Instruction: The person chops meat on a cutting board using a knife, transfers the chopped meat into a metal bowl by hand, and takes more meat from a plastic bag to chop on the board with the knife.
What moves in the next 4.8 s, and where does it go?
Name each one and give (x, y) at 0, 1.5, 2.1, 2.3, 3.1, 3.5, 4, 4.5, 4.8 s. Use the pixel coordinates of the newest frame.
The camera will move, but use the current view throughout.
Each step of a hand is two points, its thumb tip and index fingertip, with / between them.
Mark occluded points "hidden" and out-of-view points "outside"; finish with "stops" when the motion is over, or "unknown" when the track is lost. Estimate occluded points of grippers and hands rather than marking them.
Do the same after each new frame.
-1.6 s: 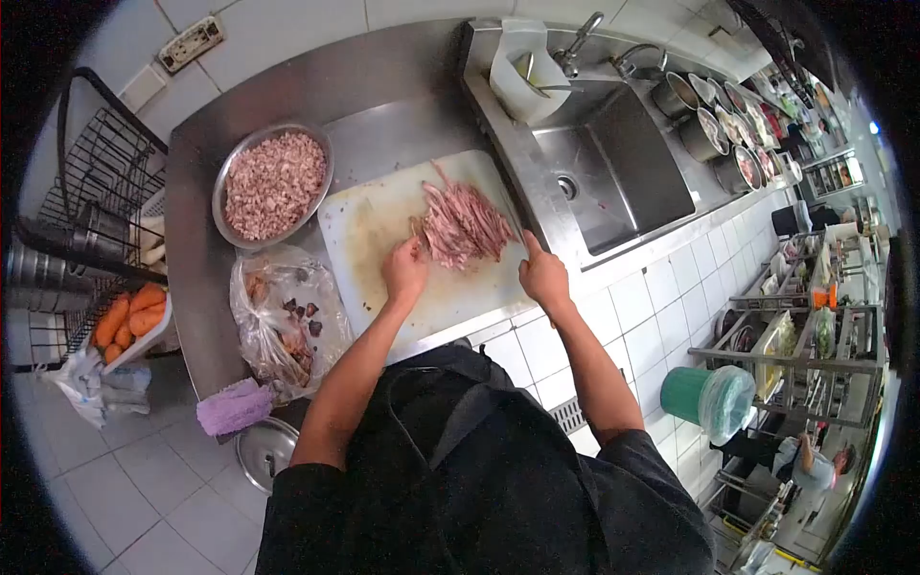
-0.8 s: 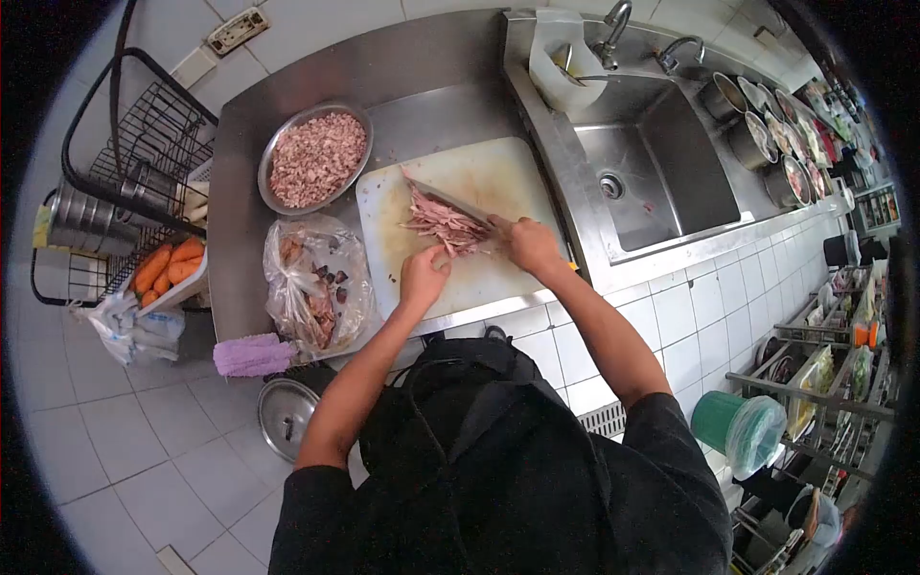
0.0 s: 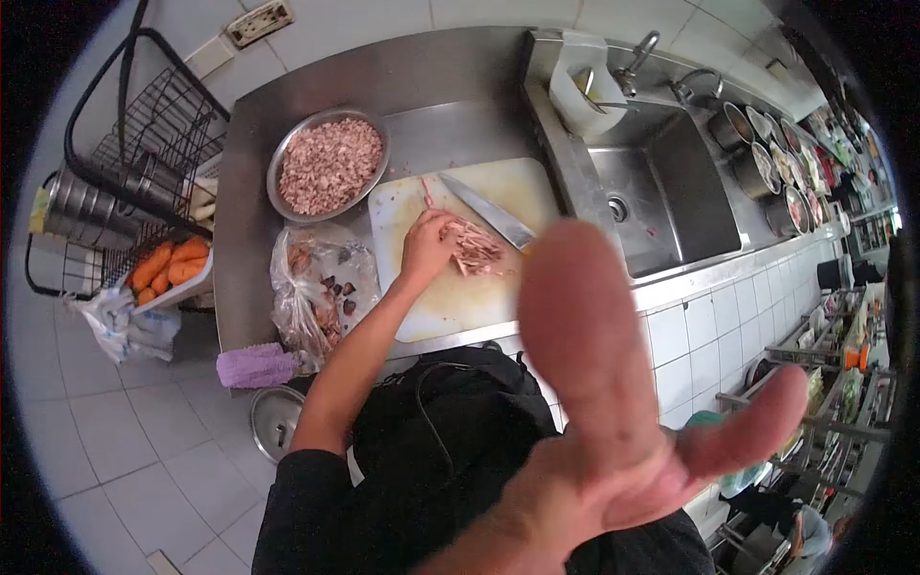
large knife with yellow handle: (506, 226) (512, 228) (549, 264) (553, 280) (557, 292) (557, 299) (534, 313) (502, 230) (514, 264)
left hand: (455, 231)/(456, 220) (474, 270)/(486, 226) (449, 184)/(415, 176) (451, 183)/(440, 184) (492, 268)/(484, 223) (493, 222)/(487, 219) (495, 229)/(489, 228) stops
right hand: (734, 378)/(590, 290) (532, 266)/(536, 240) (554, 300)/(565, 286) (557, 313)/(565, 299) (557, 320)/(569, 296) (558, 322)/(566, 322) (538, 341)/(548, 342) (503, 250)/(513, 244) (517, 278)/(524, 241)

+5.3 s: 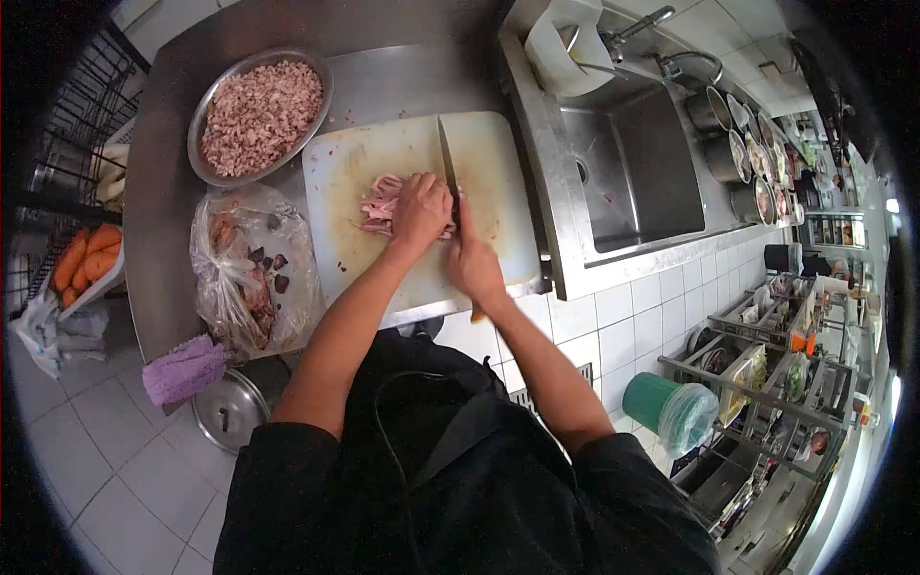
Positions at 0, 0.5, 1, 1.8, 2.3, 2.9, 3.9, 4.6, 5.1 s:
large knife with yellow handle: (459, 213) (474, 252) (460, 249) (468, 262) (453, 209) (464, 273) (455, 267) (464, 246) (472, 290)
left hand: (446, 189)/(439, 188) (437, 194)/(431, 194) (438, 193)/(433, 191) (439, 194)/(433, 192) (437, 195)/(433, 192) (433, 191)/(427, 191) (430, 192)/(423, 193) (416, 175)/(411, 173) (426, 193)/(420, 192)
right hand: (456, 244)/(472, 197) (476, 274)/(486, 217) (456, 282)/(469, 227) (474, 286)/(480, 229) (457, 234)/(461, 181) (467, 298)/(475, 235) (459, 297)/(467, 235) (468, 262)/(468, 208) (477, 314)/(478, 254)

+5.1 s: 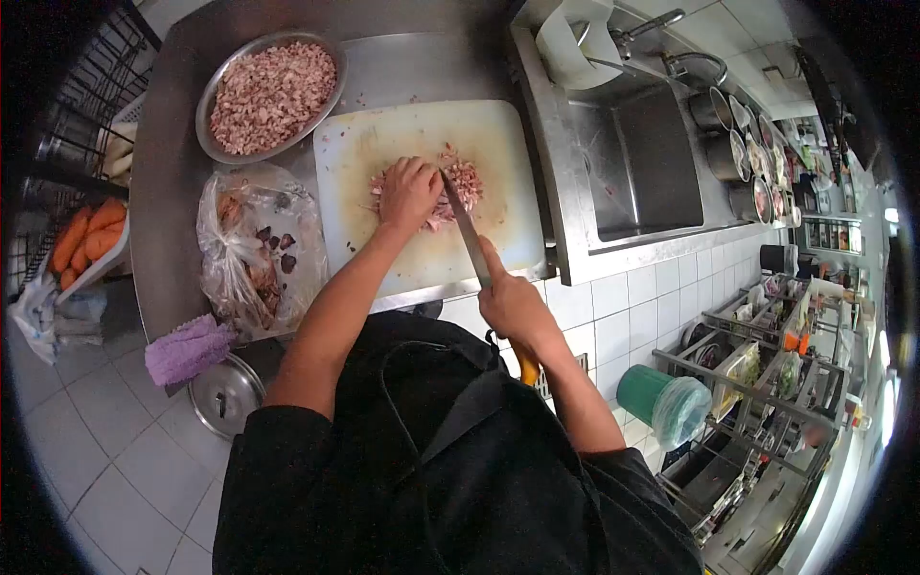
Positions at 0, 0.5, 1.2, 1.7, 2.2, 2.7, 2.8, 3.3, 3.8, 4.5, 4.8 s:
large knife with yellow handle: (483, 270) (451, 200) (477, 271) (444, 190) (481, 268) (465, 261) (454, 243) (466, 225) (468, 265) (475, 260) (460, 262)
left hand: (438, 176)/(431, 175) (437, 175)/(431, 177) (434, 173)/(426, 173) (431, 173)/(425, 174) (426, 180)/(420, 179) stops
right hand: (488, 294)/(489, 236) (452, 224)/(461, 173) (486, 303)/(489, 243) (447, 219)/(452, 167) (492, 303)/(492, 244) (474, 293)/(473, 235) (462, 276)/(461, 220) (476, 248)/(476, 192) (477, 299)/(476, 242) (486, 293)/(485, 232) (467, 291)/(465, 232)

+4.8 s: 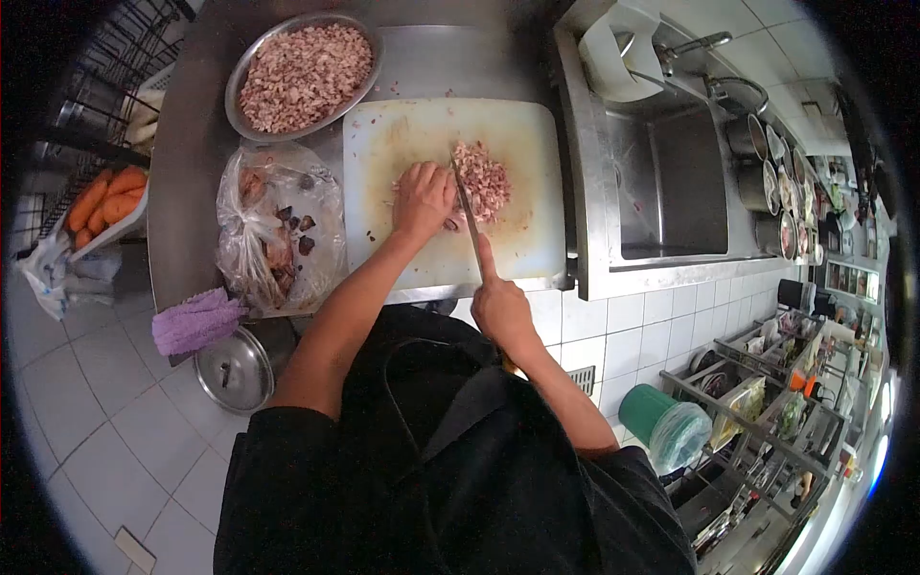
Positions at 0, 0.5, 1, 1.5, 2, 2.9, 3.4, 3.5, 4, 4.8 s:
large knife with yellow handle: (479, 264) (490, 208) (493, 273) (470, 206) (467, 198) (476, 236) (458, 216) (456, 200) (462, 250) (456, 223)
left hand: (450, 180)/(445, 175) (457, 217)/(452, 174) (452, 191)/(442, 166) (451, 180)/(445, 175) (447, 180)/(443, 174) (441, 178)/(436, 172) stops
right hand: (483, 294)/(488, 235) (496, 232)/(504, 178) (497, 304)/(508, 248) (475, 229)/(481, 177) (471, 219)/(478, 169) (485, 247)/(482, 188) (462, 246)/(469, 193) (455, 226)/(466, 176) (466, 273)/(471, 212) (458, 252)/(467, 197)

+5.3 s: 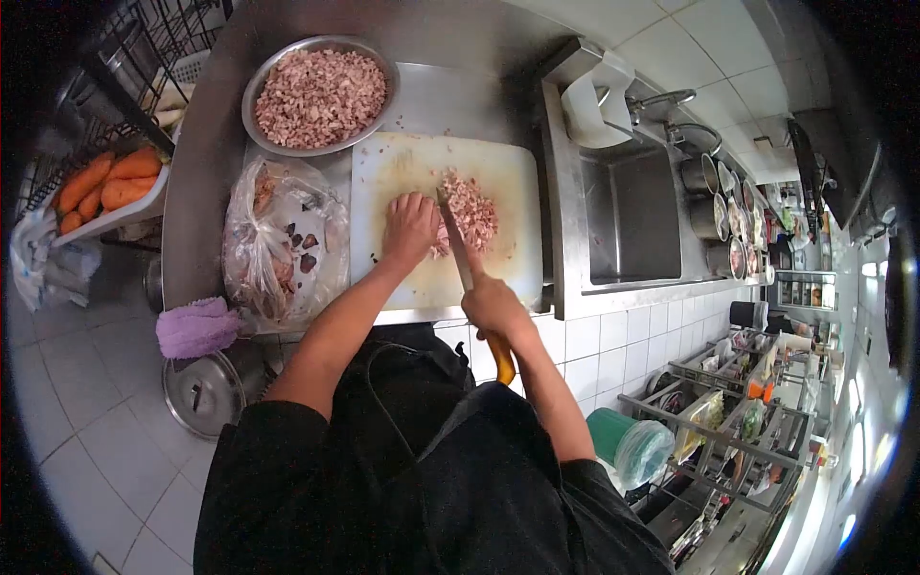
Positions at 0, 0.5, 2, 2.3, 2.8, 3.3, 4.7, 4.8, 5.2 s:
large knife with yellow handle: (466, 276) (455, 230) (445, 224) (452, 276) (443, 232) (443, 258) (439, 263) (432, 237) (442, 270)
left hand: (435, 210)/(431, 205) (434, 211)/(429, 206) (431, 212)/(427, 208) (429, 213)/(424, 209) (427, 216)/(424, 212) (426, 215)/(422, 211) (420, 221)/(417, 215) stops
right hand: (475, 298)/(476, 247) (457, 246)/(467, 201) (445, 240)/(455, 192) (458, 299)/(462, 243) (445, 251)/(452, 203) (446, 286)/(452, 234) (443, 288)/(449, 236) (437, 264)/(445, 215) (450, 296)/(452, 237)

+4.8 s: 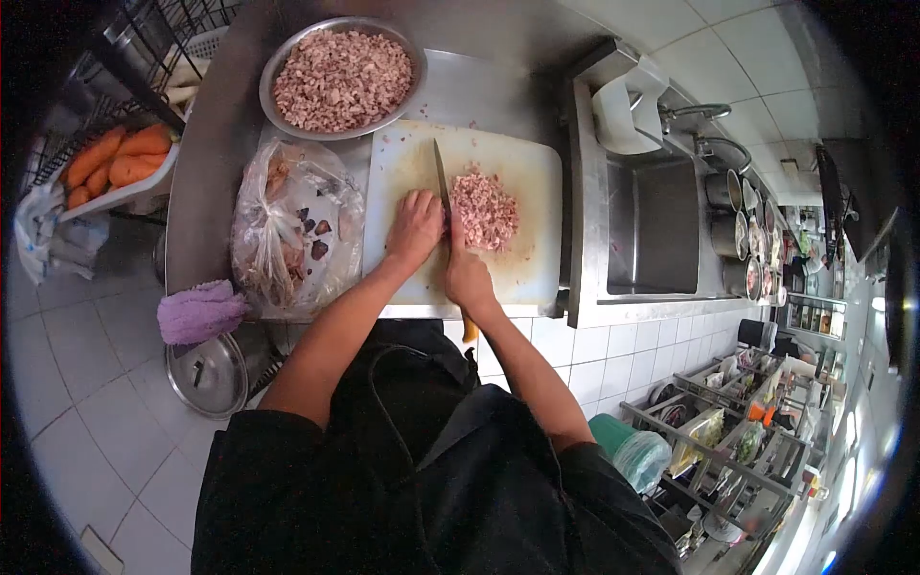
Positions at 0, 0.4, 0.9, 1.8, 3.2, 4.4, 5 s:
large knife with yellow handle: (450, 233) (458, 269) (450, 227) (451, 255) (436, 236) (431, 212) (422, 227)
left hand: (437, 212)/(435, 204) (433, 211)/(433, 202) (431, 211)/(431, 203) (431, 221)/(426, 207) (422, 215)/(421, 210) (415, 216)/(417, 210) (410, 220)/(409, 216)
right hand: (453, 261)/(465, 211) (464, 296)/(471, 235) (452, 247)/(465, 194) (454, 278)/(463, 220) (434, 256)/(450, 203) (428, 232)/(445, 189) (415, 247)/(435, 201)

